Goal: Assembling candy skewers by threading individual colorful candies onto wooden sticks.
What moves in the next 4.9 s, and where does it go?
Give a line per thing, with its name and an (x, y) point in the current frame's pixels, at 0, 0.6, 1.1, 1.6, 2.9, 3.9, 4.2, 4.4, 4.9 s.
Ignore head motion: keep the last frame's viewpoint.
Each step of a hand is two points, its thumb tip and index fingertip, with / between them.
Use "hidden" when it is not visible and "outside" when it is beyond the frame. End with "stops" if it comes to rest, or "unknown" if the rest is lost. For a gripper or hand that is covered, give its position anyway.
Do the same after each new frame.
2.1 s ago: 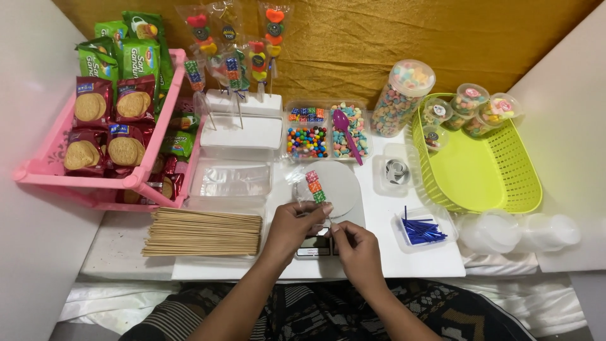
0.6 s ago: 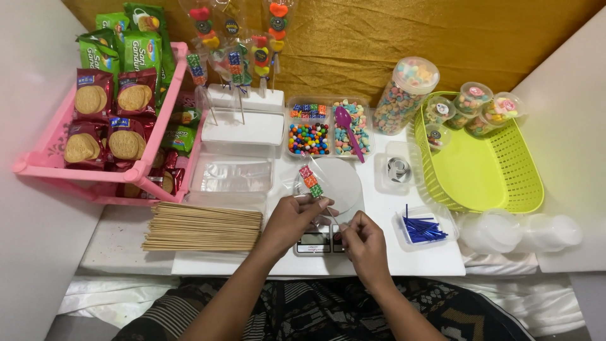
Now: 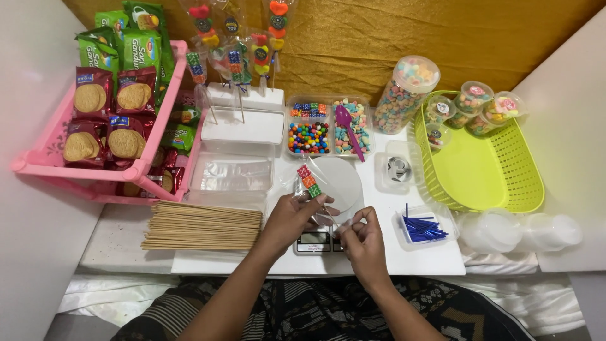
dice candy skewer in clear wrapper: (314, 189) (329, 203) (331, 208) (333, 213) (345, 233) (353, 224) (354, 224) (353, 227) (348, 243)
left hand: (324, 196)/(333, 202) (343, 210)/(334, 224) (332, 196)/(329, 199) (334, 201)/(333, 204) (336, 248)/(350, 233) (347, 242)/(341, 236) (347, 242)/(346, 232) (345, 245)/(343, 237) (341, 265)/(340, 256)
right hand: (341, 227)/(352, 226) (331, 223)/(329, 221) (335, 221)/(330, 219) (331, 222)/(326, 221) (339, 245)/(332, 236) (346, 233)/(343, 232) (348, 234)/(347, 232) (347, 241)/(344, 237) (343, 254)/(336, 248)

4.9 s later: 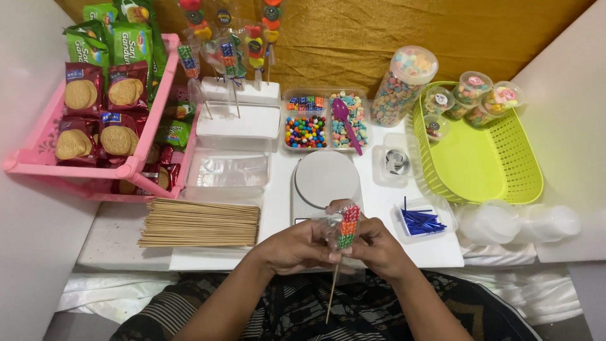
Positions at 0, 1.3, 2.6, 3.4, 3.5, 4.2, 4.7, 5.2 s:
dice candy skewer in clear wrapper: (346, 239) (350, 240) (332, 206) (329, 204) (331, 202) (317, 192) (318, 190) (330, 201)
left hand: (339, 261)/(338, 251) (346, 257)/(349, 247) (331, 220)/(327, 226) (332, 216)/(334, 218) (333, 216)/(335, 224) (323, 203)/(323, 204) (324, 199)/(323, 209) (338, 213)/(335, 216)
right hand: (341, 250)/(333, 244) (347, 248)/(343, 243) (329, 232)/(330, 254) (328, 232)/(324, 247) (329, 231)/(323, 245) (407, 212)/(401, 204) (409, 216)/(410, 210) (355, 223)/(345, 218)

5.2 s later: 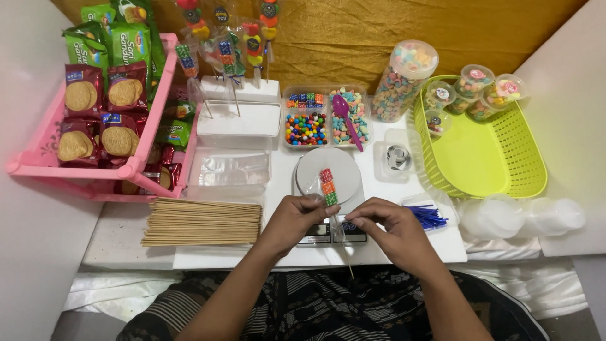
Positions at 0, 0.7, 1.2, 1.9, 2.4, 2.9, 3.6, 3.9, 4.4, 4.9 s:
dice candy skewer in clear wrapper: (330, 198) (334, 205) (332, 206) (340, 206) (346, 208) (346, 208) (333, 212) (332, 214) (330, 216) (335, 214)
blue twist tie: (345, 222) (341, 216) (340, 216) (345, 213) (345, 221) (341, 225) (336, 224) (335, 226) (334, 228) (334, 232)
left hand: (338, 210)/(336, 213) (340, 217)/(328, 226) (338, 219)/(342, 215) (336, 222)/(345, 218) (346, 216)/(345, 223) (341, 233)/(347, 217) (331, 218)/(343, 219) (330, 221)/(347, 214) (326, 222)/(339, 216) (332, 227)/(331, 229)
right hand: (355, 220)/(346, 215) (345, 220)/(352, 214) (343, 224)/(344, 214) (341, 226)/(341, 214) (348, 221)/(350, 219) (348, 224)/(349, 219) (338, 230)/(340, 220) stops

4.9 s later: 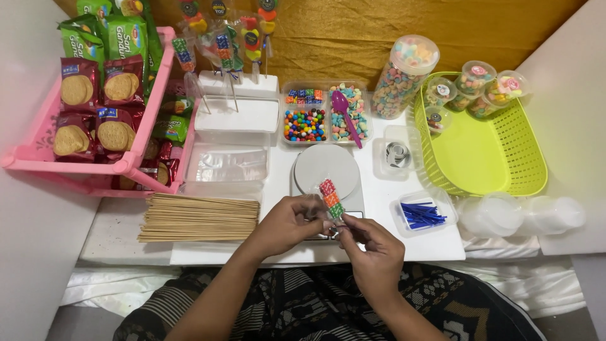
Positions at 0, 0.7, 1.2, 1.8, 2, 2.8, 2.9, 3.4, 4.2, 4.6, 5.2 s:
dice candy skewer in clear wrapper: (335, 209) (341, 208) (352, 216) (352, 224) (351, 230) (340, 236) (341, 235) (345, 221) (356, 213) stops
blue twist tie: (334, 227) (342, 219) (351, 227) (359, 230) (365, 231) hidden hidden hidden (342, 225) stops
left hand: (332, 223)/(331, 224) (338, 217)/(339, 216) (341, 223)/(345, 228) (342, 224)/(351, 224) (344, 227)/(342, 212) (344, 233)/(339, 215) (345, 230)/(349, 214) (339, 218)/(346, 211) (341, 224)/(338, 223) (340, 224)/(335, 225) (337, 223)/(328, 220)
right hand: (340, 229)/(345, 213) (344, 225)/(345, 216) (355, 226)/(356, 226) (363, 229)/(358, 239) (361, 233)/(355, 241) (348, 233)/(345, 235) (347, 230)/(344, 233) (350, 226)/(347, 228) (356, 226)/(347, 226) (354, 229)/(347, 227) (357, 227)/(353, 225)

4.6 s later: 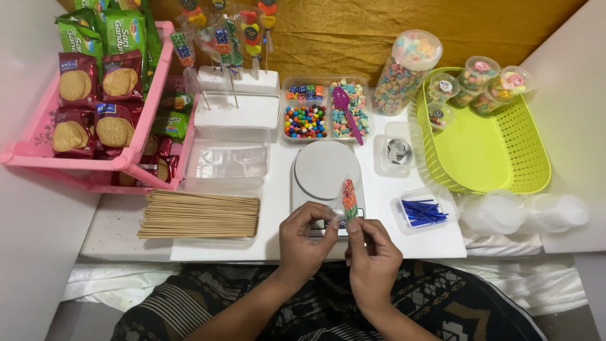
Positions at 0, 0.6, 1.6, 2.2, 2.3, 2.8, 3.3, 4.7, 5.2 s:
dice candy skewer in clear wrapper: (350, 211) (355, 211) (357, 215) (359, 214) (358, 214) (352, 211) (340, 205) (346, 208) (340, 201)
blue twist tie: (342, 223) (345, 221) (350, 226) (349, 223) (349, 223) (354, 221) (348, 215) (349, 219) (341, 213)
left hand: (339, 220)/(334, 221) (336, 219)/(327, 216) (345, 223)/(359, 217) (349, 221)/(344, 219) (350, 222)/(351, 219) (352, 227)/(351, 218) (344, 216)/(343, 212) (344, 218)/(334, 218) (339, 213)/(331, 215)
right hand: (353, 225)/(347, 223) (356, 223)/(352, 221) (359, 226)/(359, 223) (360, 224)/(359, 221) (361, 224)/(360, 221) (352, 226)/(358, 215) (356, 218)/(352, 205) (359, 219)/(355, 220) (344, 222)/(343, 214)

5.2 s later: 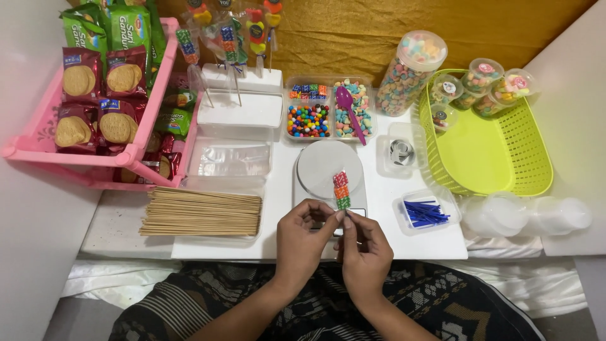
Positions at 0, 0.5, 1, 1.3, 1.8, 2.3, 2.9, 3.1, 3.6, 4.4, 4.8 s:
left hand: (341, 213)/(334, 215) (345, 221)/(348, 210) (333, 222)/(344, 214) (339, 228)/(343, 218) (340, 228)/(339, 221) (343, 224)/(345, 223) (341, 224)/(349, 216) (339, 225)/(351, 213) (346, 236)/(349, 225) (340, 235)/(341, 223) (349, 238)/(348, 221)
right hand: (347, 222)/(346, 215) (353, 222)/(354, 211) (346, 227)/(347, 214) (346, 228)/(346, 216) (344, 231)/(352, 217) (347, 233)/(354, 220) (351, 232)/(359, 219) (351, 231)/(357, 218) (349, 231)/(354, 217) (346, 229)/(348, 215) (349, 227)/(352, 211)

